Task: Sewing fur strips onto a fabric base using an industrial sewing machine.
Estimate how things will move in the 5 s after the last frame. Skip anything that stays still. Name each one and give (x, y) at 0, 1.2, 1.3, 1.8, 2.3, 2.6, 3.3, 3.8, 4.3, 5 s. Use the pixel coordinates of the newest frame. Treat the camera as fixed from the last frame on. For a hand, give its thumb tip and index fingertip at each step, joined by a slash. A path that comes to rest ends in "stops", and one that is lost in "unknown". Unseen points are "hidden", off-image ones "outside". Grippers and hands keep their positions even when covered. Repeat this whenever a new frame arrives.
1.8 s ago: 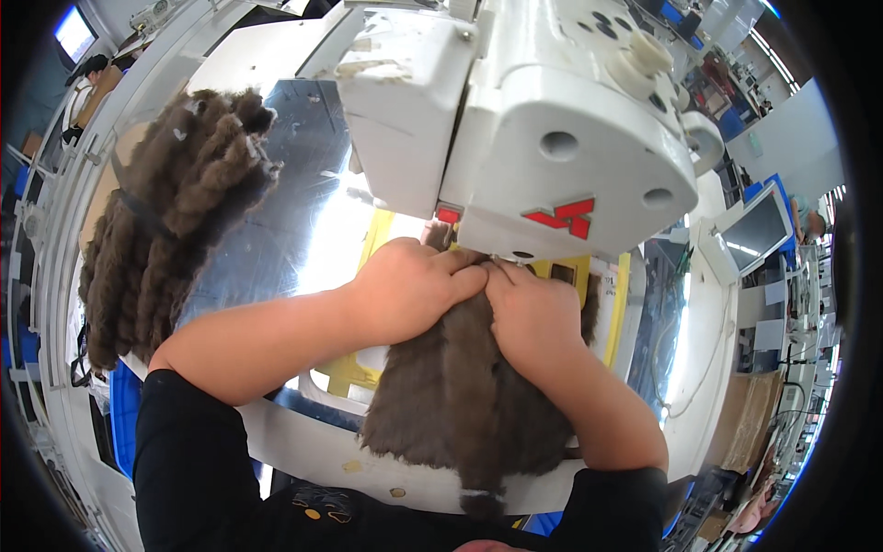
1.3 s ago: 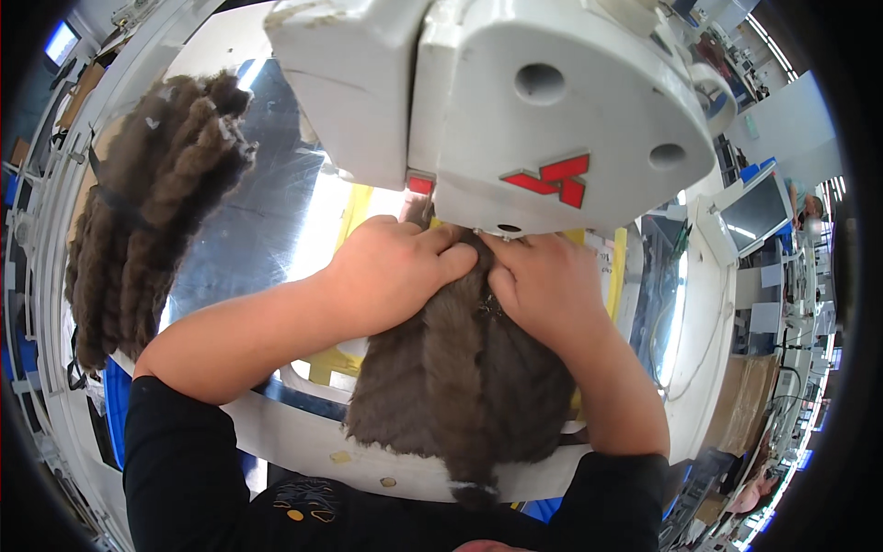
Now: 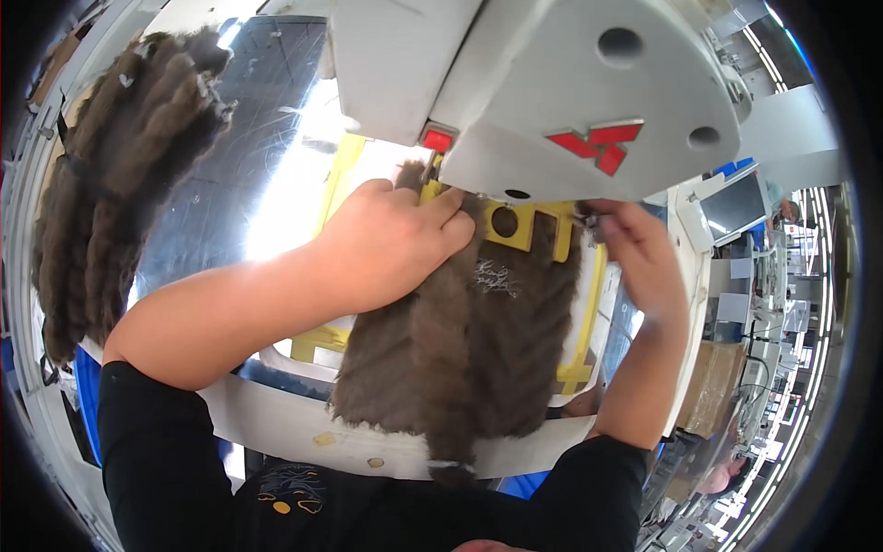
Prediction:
small white band: (450, 465) (445, 462) (445, 466) (449, 465) (451, 464) (455, 465) (461, 466) (443, 470) (435, 469) (438, 451)
green thread snips: (590, 221) (595, 210) (625, 213) hidden hidden hidden (626, 242) stops
left hand: (428, 243)/(436, 227) (421, 241)/(436, 223) (424, 243)/(436, 224) (427, 242)/(436, 223) (432, 244)/(438, 225) (428, 244)/(437, 224) (416, 246)/(444, 218) (421, 278)/(459, 244) (422, 276)/(452, 239) (430, 241)/(464, 206)
right hand: (600, 223)/(587, 205) (571, 192)/(583, 191) (611, 201)/(624, 196) (481, 252)/(469, 212) (480, 249)/(469, 217) (480, 247)/(471, 217) (486, 249)/(475, 230) (500, 241)/(479, 218) (514, 230)/(481, 212) (526, 205)/(509, 197)

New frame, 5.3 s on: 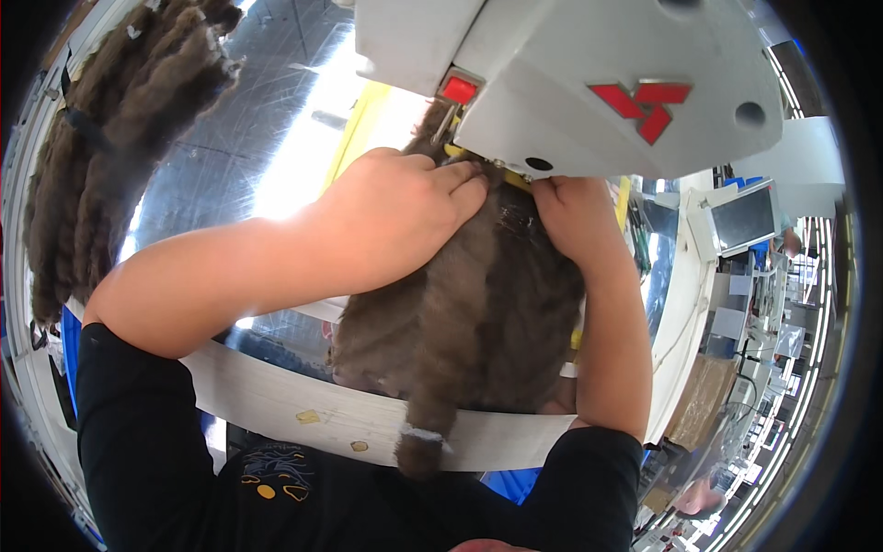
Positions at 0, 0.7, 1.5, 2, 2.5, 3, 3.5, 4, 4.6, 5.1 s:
brown fur panel with silver logo: (480, 283) (468, 286) (463, 291) (464, 308) (466, 306) (463, 308) (451, 294) (366, 273) (387, 286) (387, 286)
long brown fur strip: (453, 293) (433, 289) (428, 297) (425, 310) (429, 312) (420, 316) (411, 333) (199, 256) (241, 379) (241, 390)
small white band: (422, 435) (412, 436) (406, 444) (405, 462) (403, 460) (395, 449) (406, 427) (102, 287) (209, 375) (313, 336)
left hand: (432, 210)/(472, 174) (403, 203)/(460, 165) (379, 213)/(448, 176) (371, 240)/(438, 205) (378, 244)/(443, 205) (379, 249)/(445, 200) (395, 388)/(432, 372) (154, 313)/(134, 284) (218, 453)/(188, 454) (247, 459)/(217, 463)
right hand: (537, 174)/(531, 168) (502, 217)/(480, 188) (495, 227)/(476, 201) (497, 250)/(475, 233) (502, 251)/(479, 234) (495, 250)/(473, 229) (491, 239)/(460, 212) (460, 245)/(434, 220) (333, 355)/(336, 350) (312, 379)/(309, 365)

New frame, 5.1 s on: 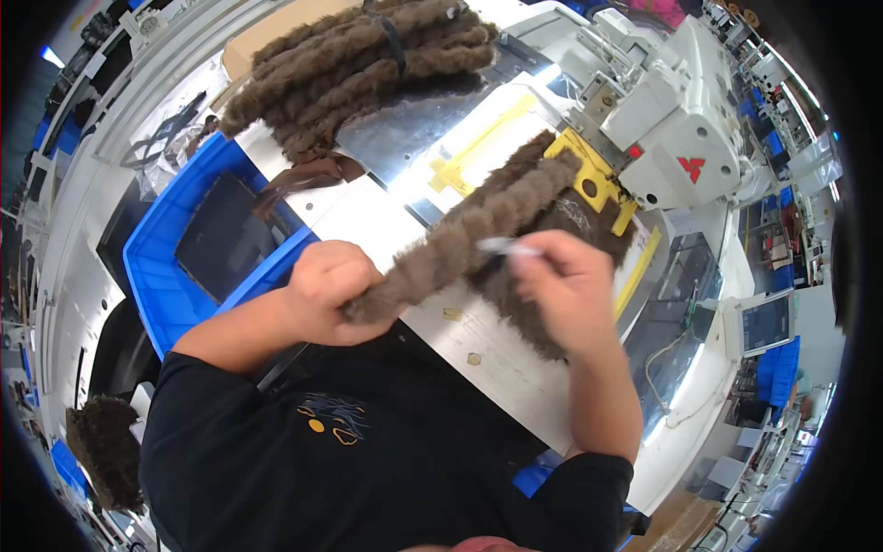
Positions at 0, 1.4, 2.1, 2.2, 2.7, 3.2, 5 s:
long brown fur strip: (462, 240) (497, 253) (503, 255) (498, 253) (508, 266) (507, 270) (543, 263)
small white band: (505, 247) (680, 297) stops
left hand: (395, 311)/(376, 293) (519, 239)/(529, 187) (507, 272)/(529, 230) (492, 272)/(512, 229) (479, 327)/(508, 283) (467, 357)/(503, 302) (494, 331)/(510, 327)
right hand: (515, 256)/(510, 252) (469, 278)/(465, 288) (472, 282)/(461, 303) (458, 291)/(450, 313) (447, 337)/(439, 356) (441, 382)/(442, 395) (516, 352)/(541, 347)

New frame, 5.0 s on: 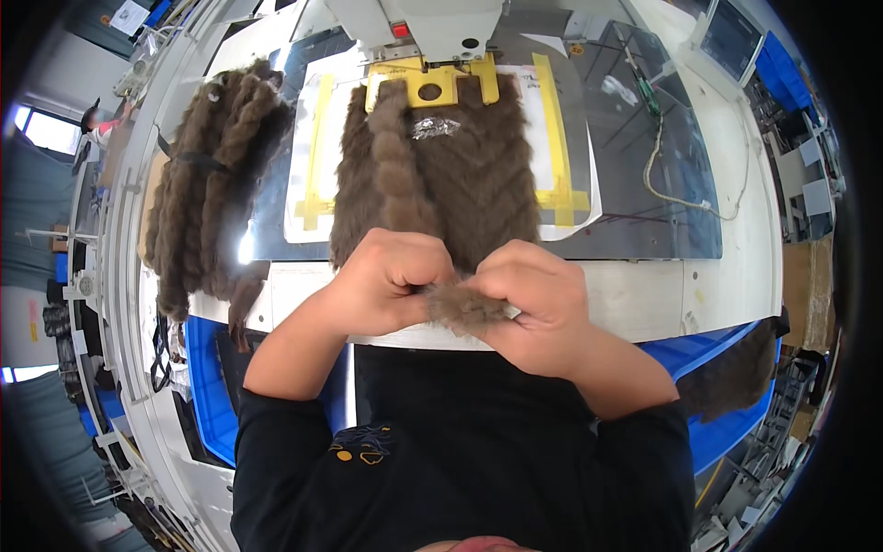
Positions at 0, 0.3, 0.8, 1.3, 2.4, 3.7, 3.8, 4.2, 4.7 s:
long brown fur strip: (408, 214) (395, 193) (433, 180) (444, 190) (451, 215) (431, 205) stops
left hand: (435, 301)/(439, 288) (483, 259)/(467, 245) (478, 160)/(507, 131) (464, 148)/(478, 121) (463, 129)/(466, 116) (457, 124)/(458, 107) (458, 122)/(460, 104) (455, 127)/(461, 106) (454, 129)/(462, 113)
right hand: (452, 313)/(463, 293) (495, 257)/(504, 238) (516, 111)/(515, 107) (482, 95)/(488, 77) (499, 91)/(498, 72) (504, 104)/(491, 108) (505, 106)/(494, 108) (503, 106)/(487, 106) (502, 102)/(487, 103)

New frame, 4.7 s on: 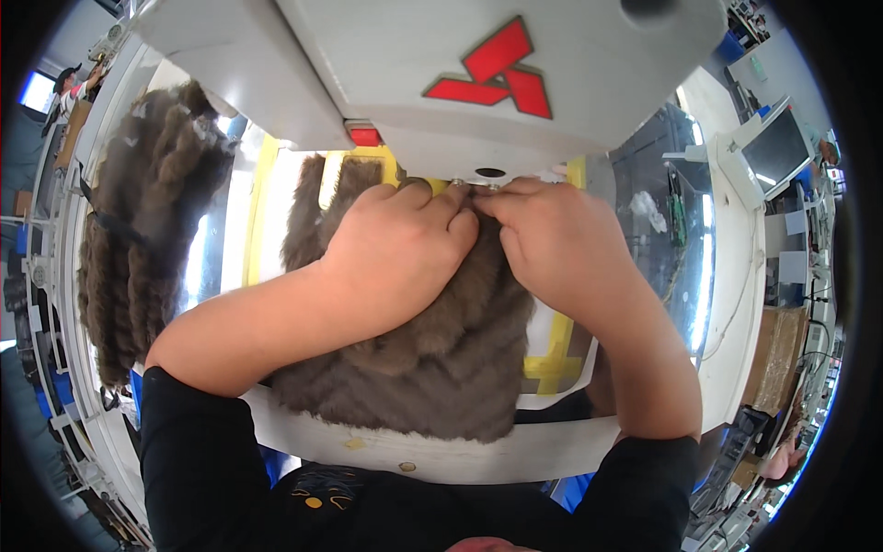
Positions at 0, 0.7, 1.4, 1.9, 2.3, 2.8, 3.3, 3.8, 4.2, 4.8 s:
brown fur panel with silver logo: (407, 310) (412, 308) (419, 303) (423, 286) (422, 279) (403, 281) (393, 283) (386, 288) (388, 302) (400, 307)
long brown fur strip: (393, 352) (399, 356) (405, 338) (431, 327) (426, 320) (409, 311) (386, 319) (380, 329) (382, 344) (394, 351)
left hand: (439, 243)/(454, 219) (443, 249)/(464, 214) (442, 275)/(473, 222) (450, 252)/(476, 205) (434, 250)/(456, 199) (417, 229)/(449, 182) (407, 223)/(434, 192) (405, 233)/(437, 193) (401, 253)/(432, 214) (395, 287)/(450, 227)
right hand: (513, 221)/(490, 211) (523, 216)/(496, 201) (540, 204)/(504, 191) (537, 188)/(533, 189) (535, 181)/(530, 176) (548, 190)/(532, 177) (497, 229)/(468, 202) (499, 233)/(471, 209) (493, 247)/(470, 230) (499, 257)/(485, 245)

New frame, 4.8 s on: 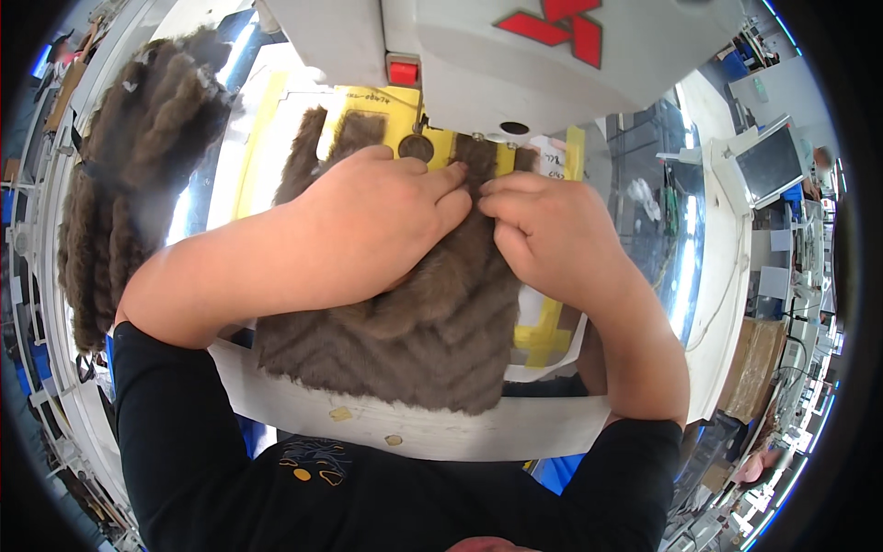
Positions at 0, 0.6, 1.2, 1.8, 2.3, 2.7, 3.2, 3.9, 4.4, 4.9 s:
brown fur panel with silver logo: (393, 273) (387, 266) (478, 279) (482, 344) (563, 387) (711, 445) (653, 436) hidden hidden hidden
long brown fur strip: (390, 315) (387, 301) (489, 332) (473, 419) (512, 440) (692, 471) (656, 445) hidden hidden hidden
left hand: (394, 248)/(456, 190) (388, 268)/(396, 248) (452, 335)/(468, 307) (433, 401)/(430, 391) (415, 414)/(458, 394) (442, 384)/(483, 329) (444, 329)/(481, 282) (395, 324)/(384, 299) (152, 352)/(147, 347) (222, 357)/(219, 355)
right hand: (502, 225)/(488, 213) (493, 225)/(472, 187) (573, 237)/(571, 232) (590, 311)/(588, 269) (650, 364)/(658, 336) (745, 477)/(756, 463) (665, 435)/(682, 439) (661, 327)/(672, 306) (646, 306)/(652, 289) (639, 325)/(646, 308)

